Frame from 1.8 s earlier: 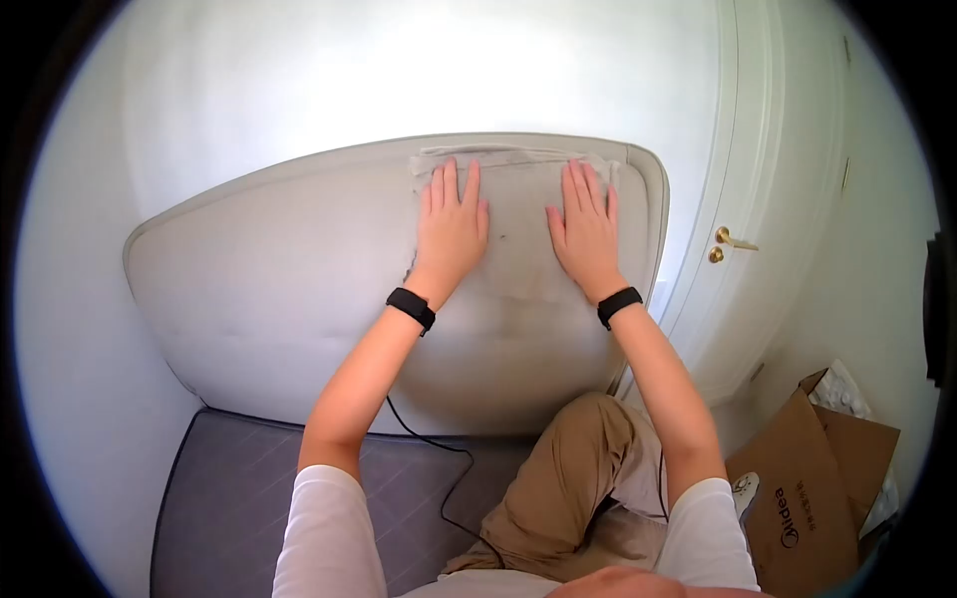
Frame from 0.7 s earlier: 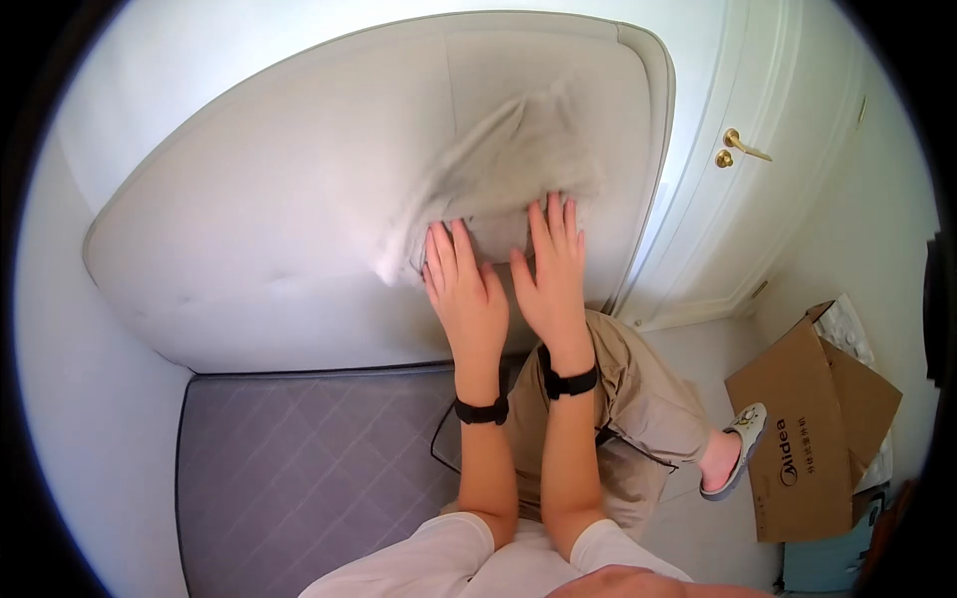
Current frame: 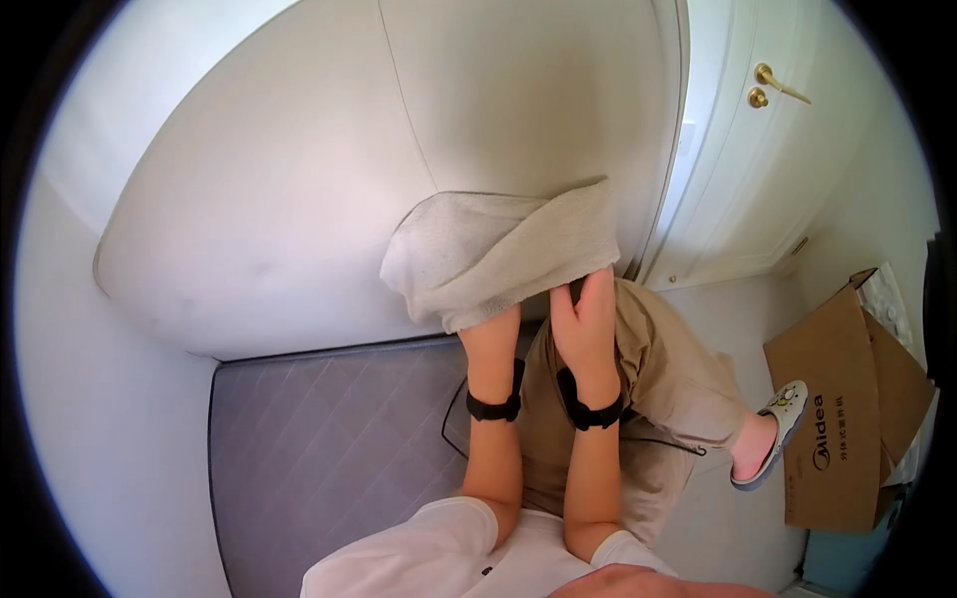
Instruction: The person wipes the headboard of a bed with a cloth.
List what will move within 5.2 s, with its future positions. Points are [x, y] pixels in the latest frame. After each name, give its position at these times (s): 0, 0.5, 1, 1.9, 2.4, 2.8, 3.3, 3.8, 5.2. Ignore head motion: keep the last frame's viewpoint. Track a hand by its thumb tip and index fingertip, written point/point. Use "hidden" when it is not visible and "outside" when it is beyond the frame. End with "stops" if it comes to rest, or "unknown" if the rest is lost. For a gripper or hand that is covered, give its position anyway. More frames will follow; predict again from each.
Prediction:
gray-beige cloth: [501, 251] [503, 272] [509, 269] [509, 264] [509, 264] [508, 265] [516, 265] [506, 264] [505, 268]
left hand: [508, 277]/[493, 257] [494, 270]/[480, 249] [515, 278]/[500, 254] [520, 260]/[485, 233] [530, 260]/[495, 237] [531, 264]/[493, 235] unknown
right hand: [560, 276]/[577, 234] [558, 280]/[567, 244] [554, 283]/[565, 240] [543, 297]/[554, 253] [551, 298]/[554, 253] [549, 299]/[554, 254] [549, 299]/[555, 251] [556, 298]/[556, 252] [545, 300]/[551, 257]

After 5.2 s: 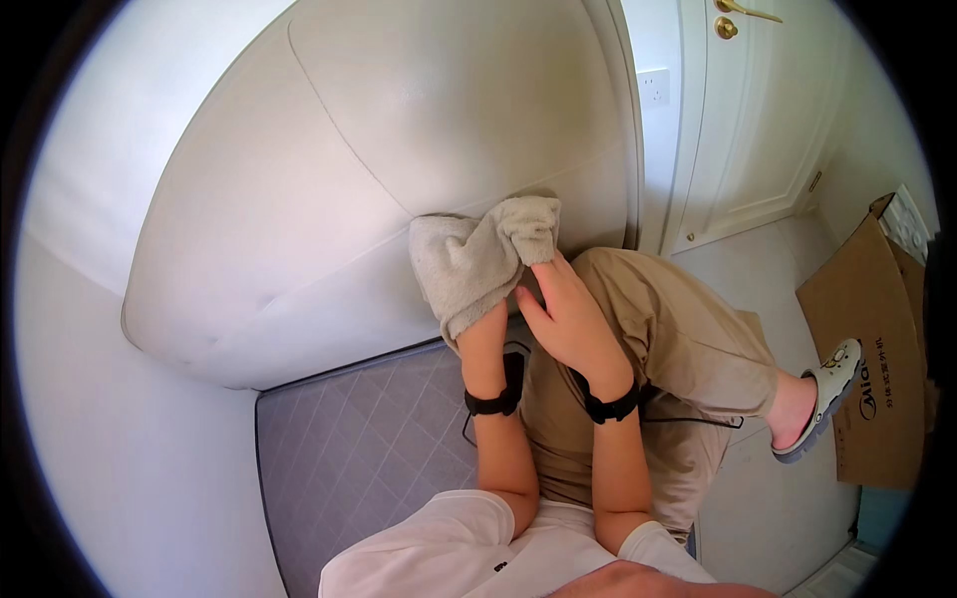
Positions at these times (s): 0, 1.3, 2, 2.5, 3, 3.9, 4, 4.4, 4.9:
gray-beige cloth: [478, 262] [493, 266] [486, 273] [498, 271] [492, 264] [490, 271] [497, 273] [545, 287] [544, 301]
left hand: [502, 255]/[459, 230] [479, 268]/[450, 248] [455, 294]/[453, 260] [469, 307]/[462, 269] [495, 311]/[488, 277] [495, 315]/[494, 290] [498, 310]/[499, 286] [544, 316]/[545, 295] [552, 320]/[558, 304]
right hand: [523, 289]/[520, 241] [563, 273]/[554, 251] [593, 272]/[582, 288] [545, 309]/[543, 290] [505, 365]/[522, 342] [503, 340]/[536, 361] [513, 329]/[551, 361] [536, 299]/[563, 364] [525, 327]/[558, 372]

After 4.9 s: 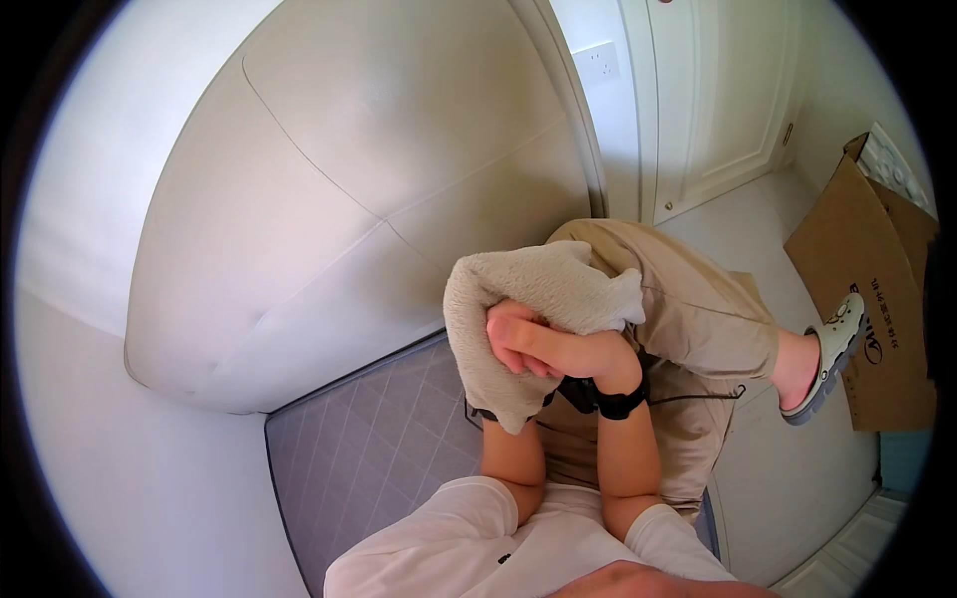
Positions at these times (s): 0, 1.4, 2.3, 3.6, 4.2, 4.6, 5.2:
gray-beige cloth: [516, 292] [523, 264] [543, 259] [576, 306] [572, 303] [551, 309] [560, 287]
left hand: [526, 311]/[531, 292] [518, 247]/[533, 229] [541, 287]/[534, 253] [609, 299]/[602, 246] [605, 292]/[603, 240] [559, 306]/[553, 260] [589, 272]/[571, 230]
right hand: [486, 325]/[531, 369] [527, 259]/[574, 187] [538, 291]/[591, 161] [605, 242]/[572, 268] [597, 239]/[567, 257] [580, 249]/[548, 265] [615, 277]/[606, 218]

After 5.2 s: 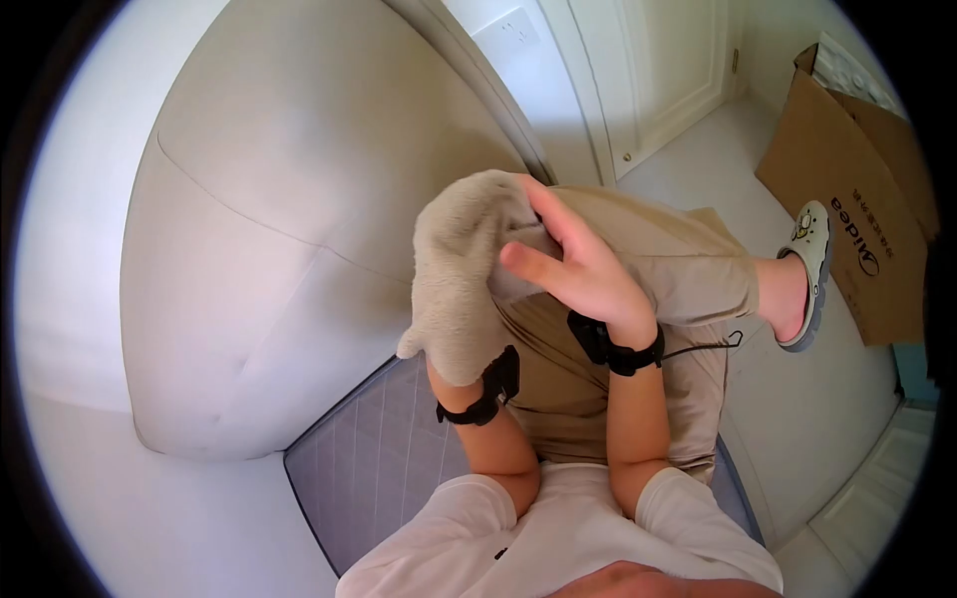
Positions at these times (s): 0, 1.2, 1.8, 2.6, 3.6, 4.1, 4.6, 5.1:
gray-beige cloth: [464, 269] [581, 60] [588, 78] [562, 85] [572, 75] [601, 90] [590, 64] [562, 71]
left hand: [499, 248]/[474, 210] [615, 75]/[607, 66] [610, 90]/[611, 96] [591, 102]/[581, 104] [588, 67]/[580, 65] [622, 87]/[618, 82] [615, 59]/[602, 51] [600, 66]/[584, 51]
right hand: [500, 246]/[488, 190] [831, 139]/[835, 132] [677, 33]/[684, 36] [634, 119]/[638, 102] [627, 107]/[629, 71] [619, 122]/[623, 71] [619, 65]/[615, 45] [576, 62]/[572, 35]

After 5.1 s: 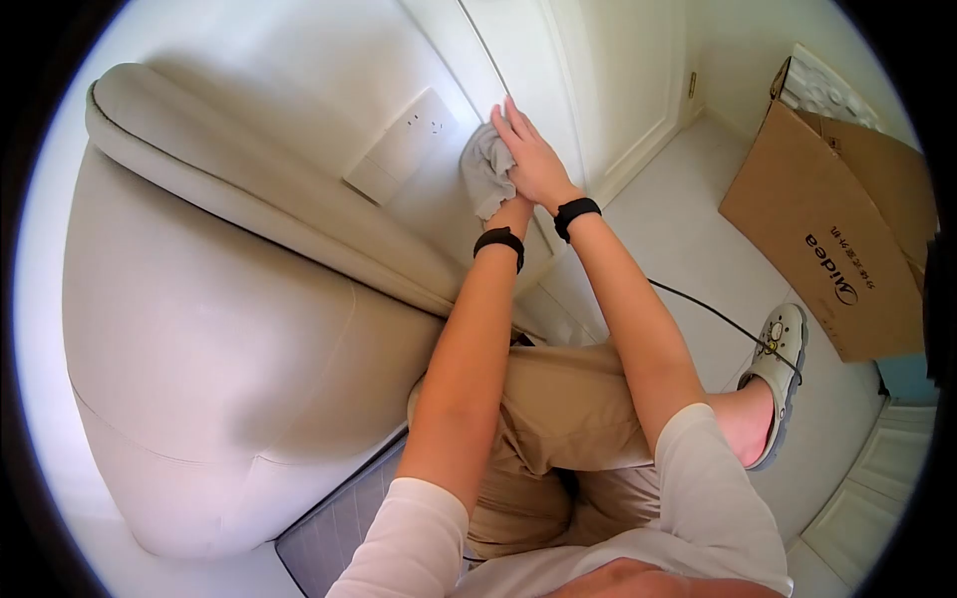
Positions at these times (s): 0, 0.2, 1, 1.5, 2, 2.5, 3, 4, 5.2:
gray-beige cloth: [487, 167] [495, 146] [502, 142] [321, 316] [229, 389] [180, 426] [186, 389] [213, 356] [264, 294]
left hand: [535, 155]/[514, 134] [547, 161]/[531, 140] [535, 164]/[524, 139] [322, 211]/[280, 177] [226, 388]/[191, 372] [138, 434]/[146, 394] [191, 329]/[231, 350] [187, 359]/[165, 349] [286, 278]/[278, 255]
right hand: [505, 150]/[498, 114] [522, 153]/[520, 133] [506, 147]/[501, 129] [199, 221]/[139, 76] [233, 305]/[252, 333] [267, 400]/[195, 387] [262, 341]/[213, 307] [312, 271]/[306, 241] [332, 282]/[328, 263]

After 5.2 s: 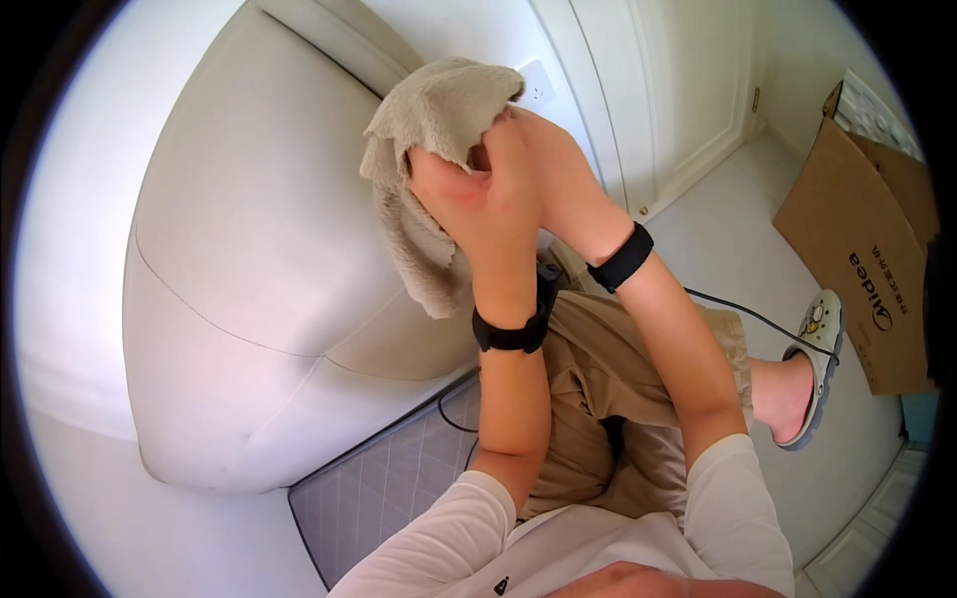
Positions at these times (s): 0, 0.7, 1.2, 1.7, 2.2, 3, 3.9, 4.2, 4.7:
gray-beige cloth: [434, 142] [552, 97] [636, 123] [681, 121] [665, 209] [657, 245] [658, 228] [669, 206] [662, 215]
left hand: [490, 107]/[484, 95] [534, 102]/[537, 96] [621, 106]/[627, 103] [626, 144]/[630, 136] [653, 184]/[652, 143] [643, 184]/[642, 181] [643, 187]/[645, 184] [660, 175]/[660, 162] [654, 166]/[654, 159]
right hand: [480, 159]/[476, 147] [530, 99]/[610, 16] [662, 137]/[689, 103] [682, 141]/[702, 103] [672, 167]/[659, 143] [669, 213]/[664, 203] [678, 199]/[679, 190] [677, 195]/[672, 173] [683, 200]/[686, 197]

